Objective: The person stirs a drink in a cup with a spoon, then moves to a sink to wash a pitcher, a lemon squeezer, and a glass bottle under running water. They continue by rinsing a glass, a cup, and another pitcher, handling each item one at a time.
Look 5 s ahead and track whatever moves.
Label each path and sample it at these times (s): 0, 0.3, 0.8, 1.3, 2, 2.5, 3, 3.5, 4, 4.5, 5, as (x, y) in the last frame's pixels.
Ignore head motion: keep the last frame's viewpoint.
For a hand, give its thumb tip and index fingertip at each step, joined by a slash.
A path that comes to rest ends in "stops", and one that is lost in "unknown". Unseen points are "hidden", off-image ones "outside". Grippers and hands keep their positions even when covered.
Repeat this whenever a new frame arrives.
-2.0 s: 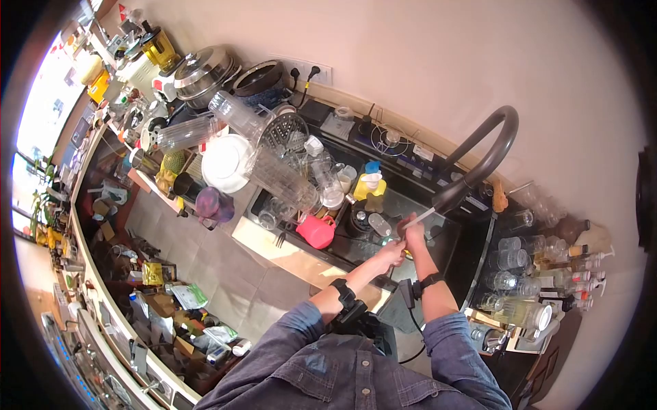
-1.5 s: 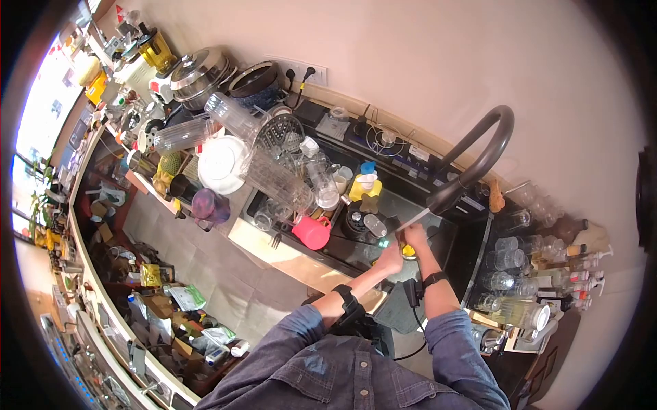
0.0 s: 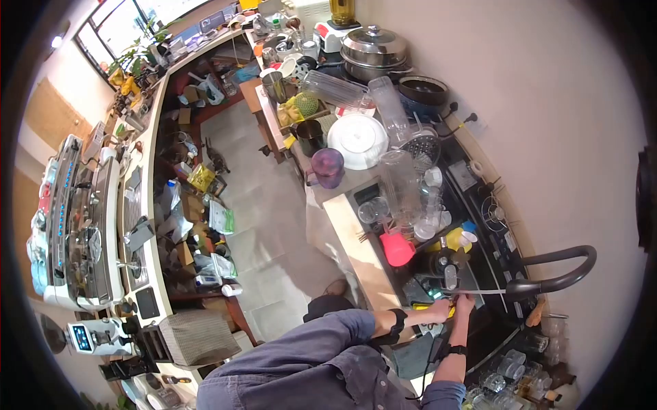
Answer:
dark wooden spoon: (454, 300) (457, 298) (453, 294) (455, 301) (442, 299) (437, 302) (436, 290) (459, 303) (456, 283) (449, 207) (419, 186)
left hand: (450, 309)/(447, 311) (453, 302)/(455, 299) (451, 301)/(450, 300) (452, 306)/(449, 305) (448, 300)/(446, 305) (442, 299)/(440, 308) (445, 295)/(444, 301) (440, 322)/(433, 315) (396, 301)/(387, 304) (361, 277)/(360, 280) (334, 271)/(336, 273)
right hand: (461, 288)/(458, 291) (474, 292)/(463, 290) (466, 277)/(467, 281) (472, 283)/(462, 289) (455, 284)/(456, 285) (461, 292)/(459, 292) (450, 282)/(443, 281) (452, 313)/(455, 311) (450, 292)/(453, 291) (440, 200)/(436, 207) (430, 183)/(427, 186)

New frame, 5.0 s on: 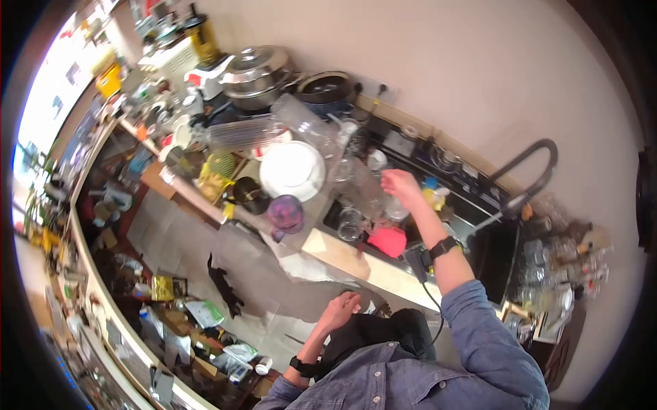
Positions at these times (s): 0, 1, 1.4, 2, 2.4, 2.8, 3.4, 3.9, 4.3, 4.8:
dark wooden spoon: (374, 178) (377, 159) stops
green mug with handle: (432, 246) (432, 246) (432, 246) (432, 246) (439, 268) (444, 260) (436, 258) (443, 258) (462, 258) (466, 259)
dark gooseneck faucet: (546, 174) (546, 174) (546, 174) (546, 174) (546, 174) (546, 174) (546, 174) (557, 169) (561, 179) (561, 179)
left hand: (358, 298)/(358, 298) (471, 229)/(470, 228) (476, 221)/(473, 221) (445, 257)/(440, 261) (445, 258)/(436, 259) (445, 246)/(451, 257) (442, 239)/(447, 247) (451, 240)/(430, 248) (466, 244)/(467, 251) (473, 241)/(469, 243)
right hand: (385, 171)/(382, 175) (508, 283)/(506, 282) (470, 269)/(468, 268) (433, 250)/(433, 247) (446, 264)/(446, 262) (466, 265)/(465, 266) (508, 226)/(508, 221) (523, 216)/(525, 206) (495, 254)/(497, 251) (489, 252)/(488, 255)

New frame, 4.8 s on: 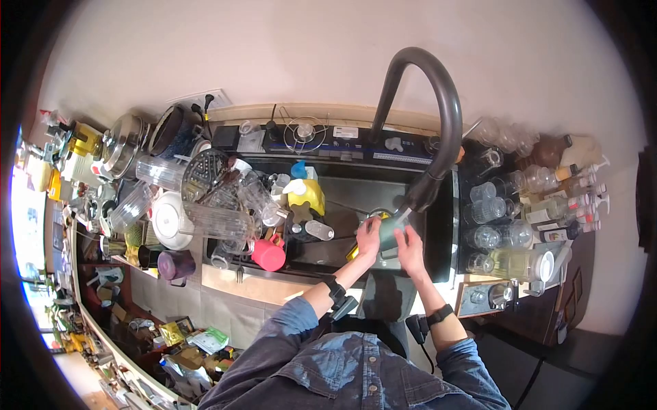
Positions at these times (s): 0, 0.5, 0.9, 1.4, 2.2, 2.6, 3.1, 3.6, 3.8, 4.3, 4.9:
green mug with handle: (389, 234) (382, 243) (381, 241) (374, 235) (375, 245) (375, 260) (375, 254) (376, 252) (382, 258) (382, 247) (382, 255)
orange dish sponge: (460, 155) (461, 153) (462, 152) (463, 150) (412, 258) hidden hidden hidden hidden hidden hidden
left hand: (378, 218)/(378, 219) (375, 221)/(380, 235) (374, 223)/(388, 231) (369, 216)/(366, 221) (366, 228)/(365, 230) (372, 238)/(368, 241) (365, 232)/(367, 235) (359, 234)/(368, 236) (369, 236)/(373, 242) (380, 236)/(379, 233) (382, 243)/(372, 240)
right hand: (398, 231)/(401, 232) (388, 237)/(394, 239) (386, 247)/(390, 244) (444, 158)/(455, 141) (413, 274)/(421, 258) (378, 285)/(374, 276) (369, 283)/(369, 284) (380, 252)/(373, 243) (376, 271)/(374, 256) (386, 252)/(378, 241) (377, 248)/(371, 240)

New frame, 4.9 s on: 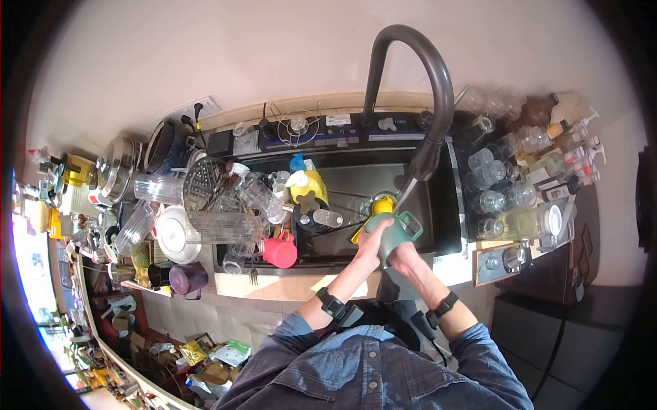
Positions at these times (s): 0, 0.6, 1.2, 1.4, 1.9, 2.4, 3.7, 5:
left hand: (392, 220)/(381, 221) (388, 220)/(374, 223) (381, 219)/(376, 217) (382, 220)/(374, 217) (381, 216)/(376, 218) (390, 222)/(378, 224) (399, 228)/(391, 234) (381, 211)/(386, 219)
right hand: (388, 227)/(380, 220) (384, 248)/(375, 235) (381, 259)/(375, 258) (382, 264)/(384, 262) (385, 258)/(387, 254) (390, 256)/(385, 244) (395, 236)/(387, 230) (403, 245)/(402, 237)

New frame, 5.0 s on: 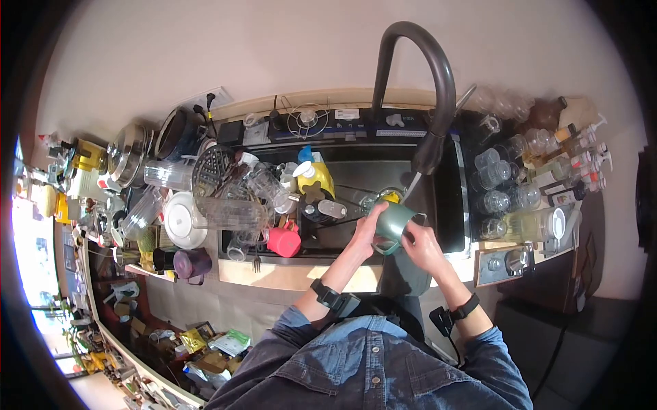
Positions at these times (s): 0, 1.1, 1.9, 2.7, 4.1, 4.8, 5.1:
green mug with handle: (395, 223) (397, 233) (397, 202) (402, 204) (403, 192) (410, 203) (405, 203)
orange dish sponge: hidden hidden (468, 193) (401, 109) stops
left hand: (385, 204)/(390, 213) (391, 213)/(388, 218) (382, 190)/(398, 193) (385, 194)/(409, 202) (410, 200)/(388, 179) (405, 213)/(400, 182) (406, 212)/(399, 182)
right hand: (404, 238)/(404, 231) (393, 233)/(387, 221) (479, 201)/(473, 189) (408, 127)/(403, 116) (420, 186)/(415, 192) (411, 179)/(407, 187) (410, 177)/(414, 190)

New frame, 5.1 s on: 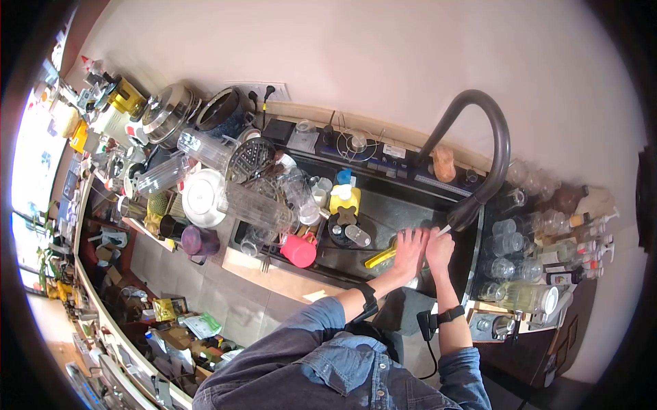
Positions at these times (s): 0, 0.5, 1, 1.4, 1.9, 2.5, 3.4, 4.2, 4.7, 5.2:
green mug with handle: (424, 249) (424, 251) (420, 252) (413, 250) (421, 252) (413, 250) (415, 253) (412, 253) stops
left hand: (422, 257)/(425, 229) (416, 250)/(423, 230) (409, 255)/(418, 232) (416, 255)/(423, 236) (419, 257)/(424, 232) (415, 266)/(413, 234) (412, 270)/(417, 236) (406, 270)/(412, 238) stops
right hand: (436, 227)/(435, 239) (432, 232)/(427, 239) (426, 230)/(420, 235) (436, 236)/(435, 247) (432, 233)/(431, 241) (426, 234)/(428, 231) (427, 241)/(429, 235) (423, 241)/(423, 236) stops

